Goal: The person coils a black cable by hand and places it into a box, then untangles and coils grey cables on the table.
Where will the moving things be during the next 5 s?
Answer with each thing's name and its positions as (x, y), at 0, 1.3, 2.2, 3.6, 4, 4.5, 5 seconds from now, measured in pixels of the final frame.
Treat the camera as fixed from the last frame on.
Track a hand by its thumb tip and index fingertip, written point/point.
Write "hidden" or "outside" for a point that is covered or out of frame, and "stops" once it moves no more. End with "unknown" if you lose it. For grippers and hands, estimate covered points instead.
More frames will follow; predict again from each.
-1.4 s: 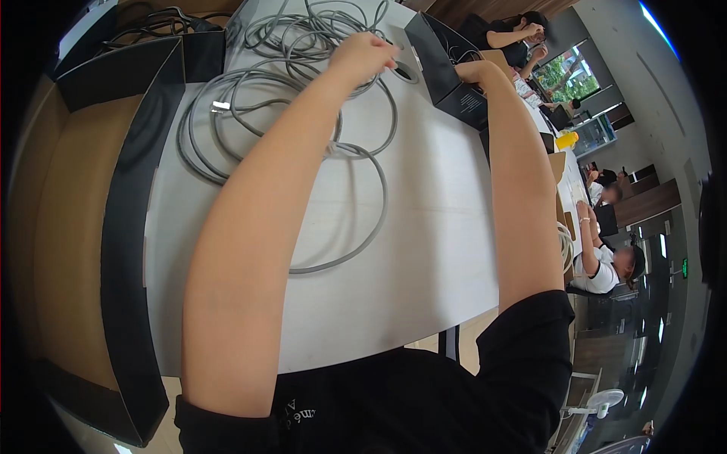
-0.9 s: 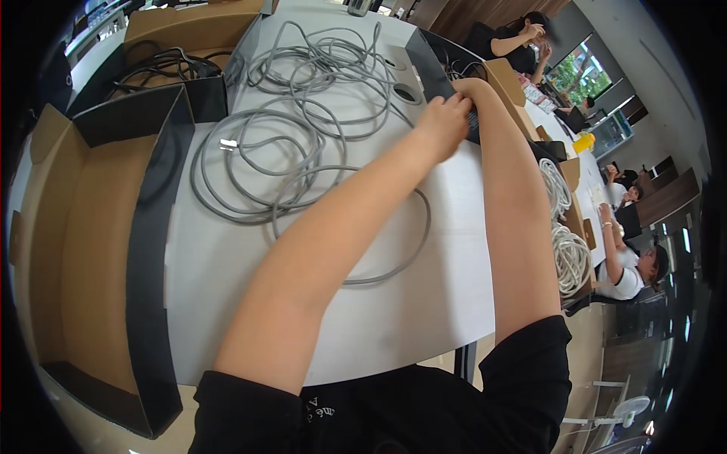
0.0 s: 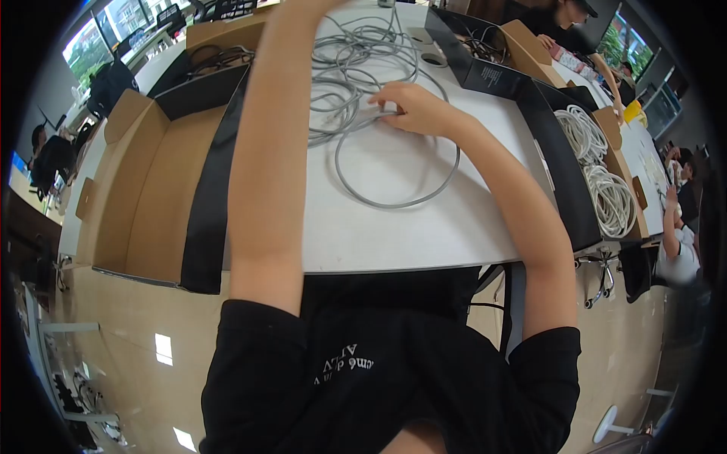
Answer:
grey cable with a tag: (329, 108) (355, 110) (295, 38) (395, 82) (395, 89) (403, 84) (406, 104)
long grey cable: (392, 134) (449, 97) (442, 117) (457, 185) stops
left hand: outside (328, 102)/(310, 83) outside/(259, 33) (368, 29)/(396, 38) (377, 28)/(397, 30) (403, 41)/(393, 45) (397, 41)/(359, 85)
right hand: (389, 120)/(380, 108) (478, 75)/(478, 72) (442, 112)/(442, 76) (436, 67)/(432, 57) (410, 89)/(455, 28) (448, 55)/(437, 60) (446, 83)/(444, 90)

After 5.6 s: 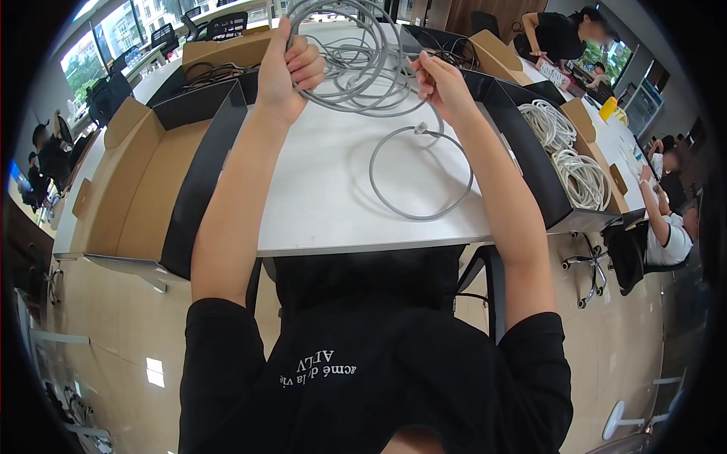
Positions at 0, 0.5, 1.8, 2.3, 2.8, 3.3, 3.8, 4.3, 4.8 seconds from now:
grey cable with a tag: (350, 57) (370, 75) (379, 76) (372, 116) (358, 82) (364, 83) (364, 101) stops
left hand: (280, 20)/(281, 62) (335, 33)/(315, 71) (348, 39)/(371, 67) (366, 52)/(383, 88) (339, 37)/(331, 65) (363, 58)/(344, 87) (340, 35)/(345, 85) (343, 57)/(332, 72) (341, 38)/(350, 48)
right hand: (422, 55)/(412, 68) (461, 41)/(449, 53) (389, 68)/(393, 78) (390, 78)/(395, 73) (407, 78)/(428, 46) (419, 58)/(409, 46) (400, 58)/(397, 47) (389, 63)/(382, 47) (402, 52)/(393, 46)

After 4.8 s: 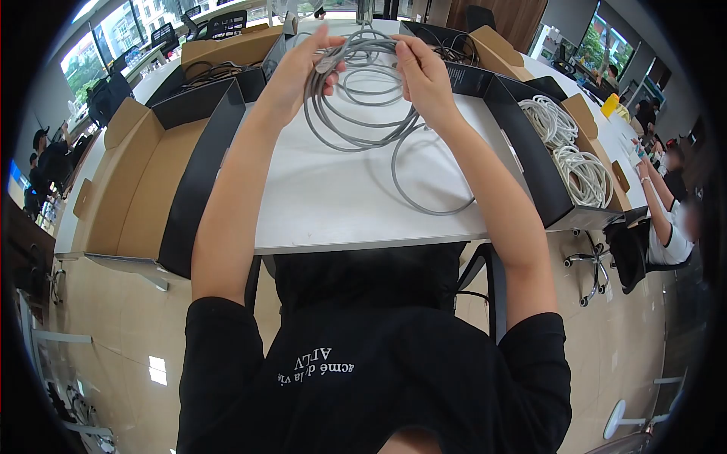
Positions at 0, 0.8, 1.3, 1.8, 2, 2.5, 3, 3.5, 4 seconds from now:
grey cable with a tag: (361, 93) (380, 88) (379, 94) (364, 91) (362, 88) (369, 85) (304, 50) (166, 139) (175, 147)
left hand: (336, 34)/(346, 45) (346, 54)/(355, 67) (374, 74)/(355, 56) (323, 33)/(332, 50) (324, 37)/(330, 48) (343, 35)/(349, 70) outside (188, 127)/(184, 110) (225, 86)/(206, 70)
right hand: (398, 48)/(389, 41) (413, 43)/(408, 37) (406, 49)/(404, 47) (398, 43)/(393, 62) (398, 41)/(386, 61) (427, 25)/(407, 47) (422, 39)/(399, 46) (405, 64)/(398, 72) (406, 88)/(414, 105)

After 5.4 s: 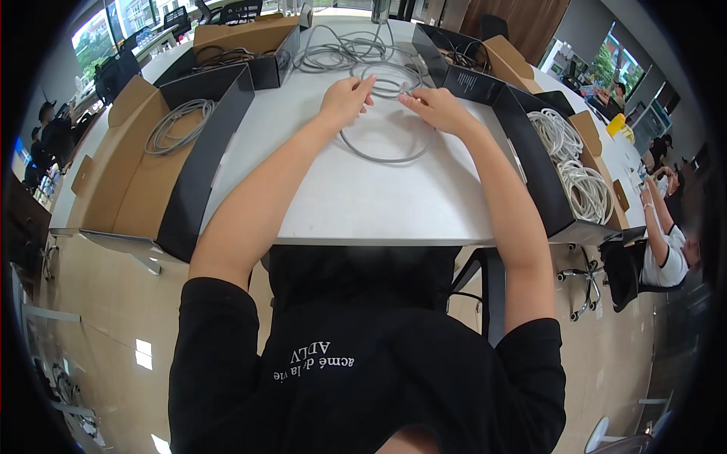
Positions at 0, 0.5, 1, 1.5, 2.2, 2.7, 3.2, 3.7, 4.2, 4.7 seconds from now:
long grey cable: (386, 110) (386, 100) (404, 99) (410, 101) (410, 115) (403, 88) (387, 95) (380, 89) (379, 81) (385, 66)
left hand: (375, 77)/(367, 97) (337, 59)/(342, 76) (363, 65)/(361, 87) (375, 77)/(373, 95) (395, 81)/(402, 95) (397, 69)/(395, 80) (375, 71)/(381, 79) (365, 62)/(368, 66) (352, 47)/(354, 59) (351, 42)/(344, 73)
right hand: (401, 97)/(417, 107) (412, 90)/(419, 91) (443, 73)/(443, 78) (462, 66)/(457, 75) (404, 85)/(410, 77) (421, 54)/(420, 60) (386, 90)/(387, 85) (374, 105)/(375, 96) (381, 109)/(380, 103) (388, 75)/(376, 78)

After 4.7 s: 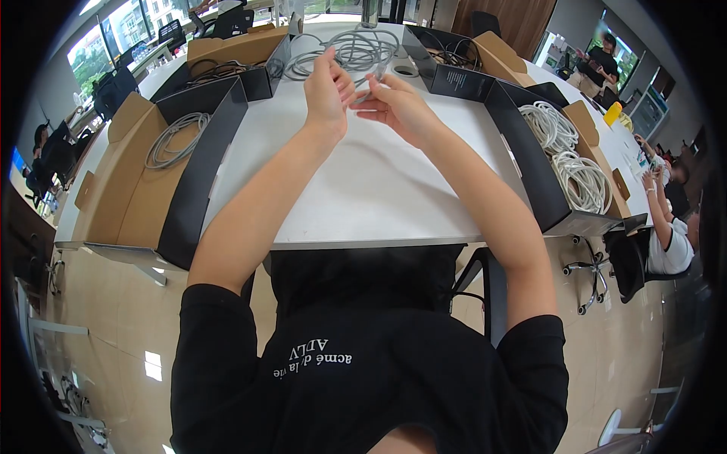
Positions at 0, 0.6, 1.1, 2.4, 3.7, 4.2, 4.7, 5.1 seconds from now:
long grey cable: (361, 70) (369, 83) (391, 75) (357, 76) (370, 72) (360, 82) (362, 94) (385, 83)
left hand: (333, 50)/(329, 80) (371, 49)/(373, 70) (410, 98)/(396, 100) (353, 57)/(362, 81) (347, 52)/(353, 72) (340, 60)/(342, 74) (357, 67)/(351, 81) (379, 75)/(367, 91)
right hand: (372, 78)/(362, 82) (398, 77)/(394, 75) (405, 88)/(389, 63) (363, 102)/(369, 96) (354, 112)/(358, 104) (372, 118)/(361, 106) (377, 117)/(368, 117) (369, 128)/(372, 126)

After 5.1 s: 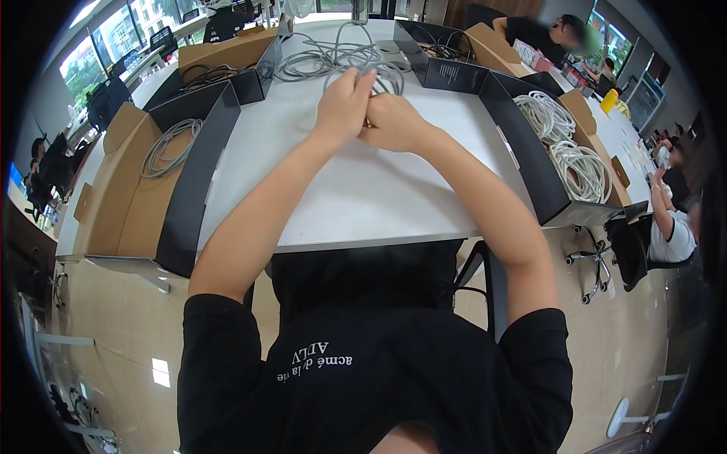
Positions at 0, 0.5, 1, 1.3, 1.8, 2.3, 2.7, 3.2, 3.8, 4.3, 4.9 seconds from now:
long grey cable: (375, 79) (375, 79) (371, 68) (383, 65) (415, 65) (409, 67) (380, 78) (398, 69) (401, 60) (389, 62) (368, 64)
left hand: (368, 72)/(358, 89) (378, 77)/(370, 90) (363, 71)/(360, 66) (372, 81)/(371, 64) (393, 113)/(379, 81) (392, 79)/(364, 72) (361, 56)/(353, 79) (385, 74)/(366, 82) (389, 91)/(379, 80) (374, 68)/(362, 76) (375, 97)/(353, 68)
right hand: (362, 126)/(364, 124) (350, 125)/(367, 115) (362, 101)/(349, 104) (398, 51)/(370, 66) (383, 74)/(370, 77) (369, 108)/(378, 105) (363, 132)/(369, 125) (391, 71)/(369, 75) (372, 65)/(362, 68) (359, 90)/(361, 90) (354, 109)/(359, 102)

